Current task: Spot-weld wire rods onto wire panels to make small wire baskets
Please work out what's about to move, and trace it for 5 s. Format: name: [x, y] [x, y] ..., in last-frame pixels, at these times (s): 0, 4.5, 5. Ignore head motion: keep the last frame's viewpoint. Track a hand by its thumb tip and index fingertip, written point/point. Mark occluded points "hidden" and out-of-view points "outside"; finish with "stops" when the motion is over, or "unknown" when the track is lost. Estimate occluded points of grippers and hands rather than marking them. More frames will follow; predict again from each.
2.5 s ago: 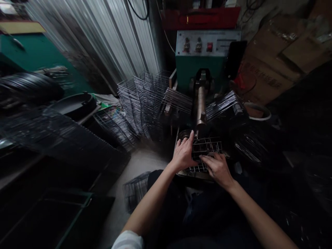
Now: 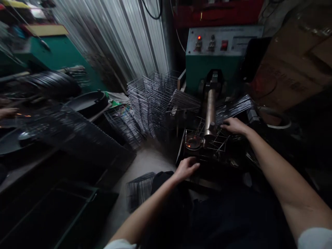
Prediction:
bent wire grid basket body: hidden [194, 194] [210, 225]
left hand: [197, 159]/[195, 157] [170, 172]/[172, 174] unknown
right hand: [222, 126]/[221, 127] [215, 175]/[215, 180] [253, 136]/[248, 136]

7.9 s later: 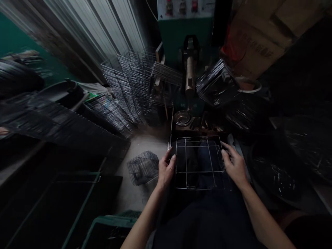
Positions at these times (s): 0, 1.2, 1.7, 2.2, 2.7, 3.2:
bent wire grid basket body: [199, 163] [199, 163] [200, 163] [206, 163] [204, 161] [201, 162]
right hand: [223, 150]/[221, 141] [221, 157]/[218, 149] [225, 180]/[221, 151] [226, 148]/[230, 123] [221, 148]/[217, 139] [221, 156]/[219, 146]

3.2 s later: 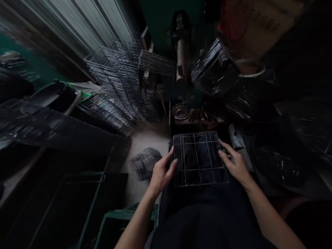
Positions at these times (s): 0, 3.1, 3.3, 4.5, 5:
rectangular wire rim: hidden [266, 74] [288, 99] [200, 159] [201, 159]
right hand: [221, 152]/[219, 141] [271, 92]/[269, 91] outside [224, 158]/[220, 150] [223, 160]/[219, 151]

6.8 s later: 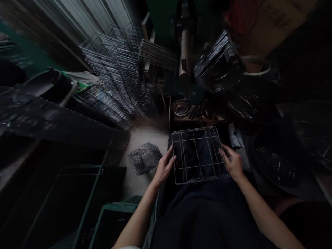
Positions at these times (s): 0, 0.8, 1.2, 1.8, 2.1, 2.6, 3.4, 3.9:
bent wire grid basket body: [199, 155] [199, 155] [198, 155] [200, 155] [200, 154] [199, 153] [225, 181] [214, 138]
left hand: [176, 156]/[172, 145] [175, 157]/[171, 145] [176, 157]/[172, 145] [177, 159]/[173, 146] [176, 160]/[173, 146] [178, 181]/[177, 147] [214, 177]/[233, 132] [192, 137]/[203, 109]
right hand: [220, 151]/[218, 144] [221, 152]/[220, 146] [222, 152]/[219, 146] [222, 153]/[218, 148] [222, 155]/[218, 149] [223, 174]/[221, 151] [263, 166]/[256, 161] [303, 143]/[304, 144]

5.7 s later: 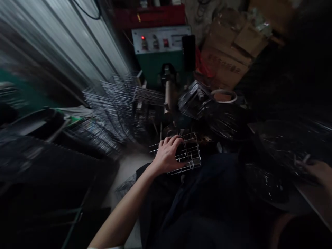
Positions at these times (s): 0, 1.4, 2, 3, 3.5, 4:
bent wire grid basket body: [179, 154] [161, 145] [162, 142] [164, 134] stops
bunch of short wire rods: [303, 160] [181, 147] [178, 144] [179, 132] [181, 132] [190, 139]
left hand: [184, 163]/[183, 142] [166, 152]/[165, 136] [165, 147]/[164, 134] [164, 135]/[164, 123] [164, 135]/[164, 121] [153, 145]/[149, 130]
right hand: [289, 154]/[304, 165] [178, 146]/[173, 142] [176, 142]/[171, 139] [175, 130]/[175, 132] [177, 131]/[177, 133] [185, 143]/[190, 144]

